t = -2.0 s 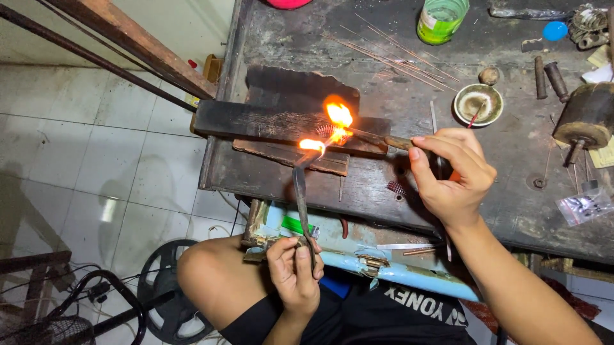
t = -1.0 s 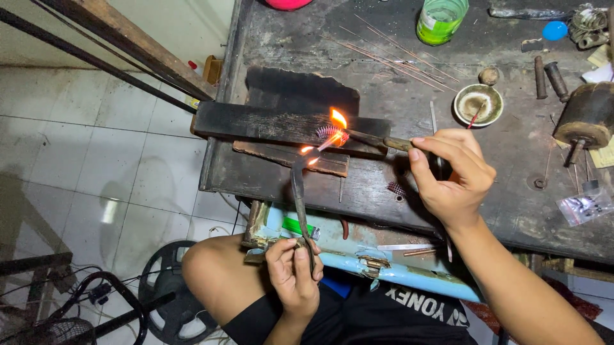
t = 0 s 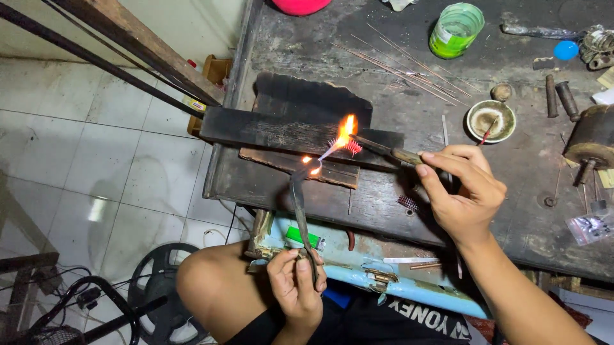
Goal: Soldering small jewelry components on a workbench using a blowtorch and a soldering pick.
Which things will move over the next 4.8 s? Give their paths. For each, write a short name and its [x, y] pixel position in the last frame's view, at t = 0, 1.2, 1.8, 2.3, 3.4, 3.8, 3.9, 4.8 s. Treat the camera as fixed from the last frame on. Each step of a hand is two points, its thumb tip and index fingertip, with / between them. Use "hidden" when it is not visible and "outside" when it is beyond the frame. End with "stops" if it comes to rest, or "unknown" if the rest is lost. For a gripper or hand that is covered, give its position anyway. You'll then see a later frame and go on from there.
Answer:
blowtorch with bent nozzle: [301, 220] [302, 220] [282, 223] [284, 225] [201, 227] [106, 181] [112, 142] hidden
wooden-handled soldering pick: [395, 153] [430, 191] [391, 182] [391, 180] [398, 183] [448, 165] [449, 165] [432, 165]
left hand: [303, 264]/[298, 254] [303, 261]/[299, 252] [290, 265]/[284, 257] [290, 268]/[286, 258] [223, 261]/[214, 257] [130, 206]/[121, 205] [123, 166]/[114, 161] [209, 123]/[212, 115]
right hand: [422, 161]/[426, 156] [441, 215]/[458, 211] [406, 205]/[418, 202] [408, 204]/[417, 200] [416, 207]/[425, 203] [462, 187]/[474, 187] [462, 183]/[474, 184] [435, 189]/[455, 184]

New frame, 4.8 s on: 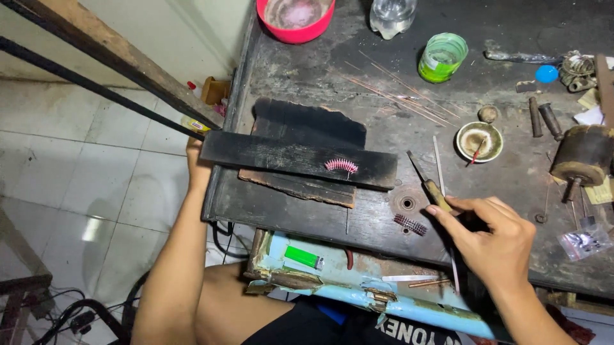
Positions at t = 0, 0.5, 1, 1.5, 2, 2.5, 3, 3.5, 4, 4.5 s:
blowtorch with bent nozzle: hidden hidden hidden [135, 149] [298, 245] [384, 265] [365, 269] [365, 265] [351, 261] [315, 242]
green lighter: [304, 258] [304, 258] [304, 258] [304, 258] [304, 258] [317, 247] [333, 234] [340, 227] [309, 254] [309, 254]
left hand: [209, 144]/[212, 136] [192, 184]/[193, 180] [201, 164]/[198, 153] [172, 179]/[179, 174] [271, 276]/[278, 270] [304, 261]/[302, 264] [324, 220]/[345, 254] [333, 215]/[351, 247] [322, 282]/[319, 266] [312, 301]/[302, 285]
right hand: [431, 209]/[451, 204] [471, 216]/[477, 218] [489, 294]/[492, 295] [384, 330]/[379, 323] [310, 304]/[308, 276] [384, 332]/[397, 284] [361, 337]/[376, 291] [355, 334]/[373, 286] [338, 324]/[357, 274] [317, 329]/[328, 275]

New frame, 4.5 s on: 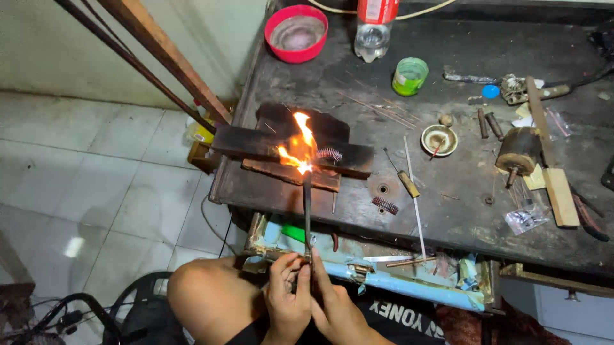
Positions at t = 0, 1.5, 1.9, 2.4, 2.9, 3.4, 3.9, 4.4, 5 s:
blowtorch with bent nozzle: [308, 220] [321, 225] [323, 224] [315, 222] [305, 219] [237, 187] [240, 179] [285, 181] [324, 222]
left hand: [304, 269]/[296, 255] [315, 271]/[312, 262] [316, 270]/[313, 263] [310, 269]/[306, 260] [300, 267]/[295, 257] [232, 233]/[226, 214] [227, 218]/[224, 199] [262, 227]/[264, 208] [311, 272]/[309, 264]
right hand: [308, 298]/[319, 251] [443, 240]/[450, 231] [442, 240]/[449, 232] [433, 241]/[445, 234] [430, 240]/[442, 234] [427, 241]/[441, 235] [427, 241]/[440, 235] [431, 242]/[443, 235] [431, 243]/[443, 238]

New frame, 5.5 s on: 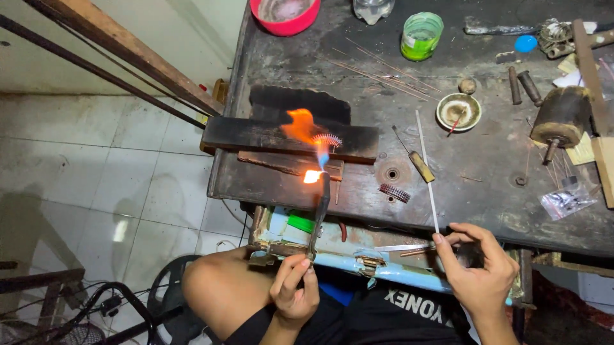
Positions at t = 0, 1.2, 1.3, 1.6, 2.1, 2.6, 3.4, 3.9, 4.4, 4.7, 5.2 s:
blowtorch with bent nozzle: [319, 220] [271, 200] [270, 199] [267, 199] [267, 198] [267, 198] [259, 203] [261, 200] stops
left hand: [309, 269]/[306, 263] [266, 253]/[259, 239] [265, 252]/[258, 237] [262, 250]/[257, 235] [258, 248]/[256, 231] [258, 250]/[254, 232] [251, 258]/[246, 241] [253, 255]/[249, 239] stops

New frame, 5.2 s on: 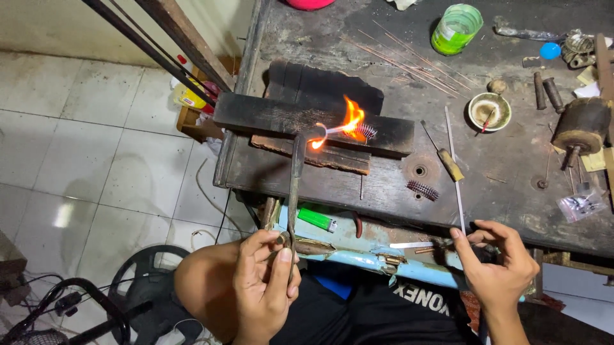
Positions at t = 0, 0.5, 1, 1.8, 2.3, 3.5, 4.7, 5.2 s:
blowtorch with bent nozzle: [295, 192] [303, 189] [302, 188] [54, 120] [178, 81] hidden hidden hidden
light blue workbench drawer: [389, 261] [389, 261] [389, 261] [389, 261] [389, 261] [389, 261] [394, 265] [390, 282]
left hand: [285, 254]/[278, 236] [293, 251]/[287, 232] [294, 247]/[287, 231] [97, 153]/[58, 128] [194, 90]/[187, 82] [252, 112]/[251, 108] unknown
right hand: [459, 226]/[479, 222] [460, 227]/[480, 223] [460, 227]/[481, 222] [464, 232]/[483, 225] [463, 236]/[484, 229] [468, 235]/[483, 229] [417, 285]/[418, 259] [412, 297]/[412, 284]

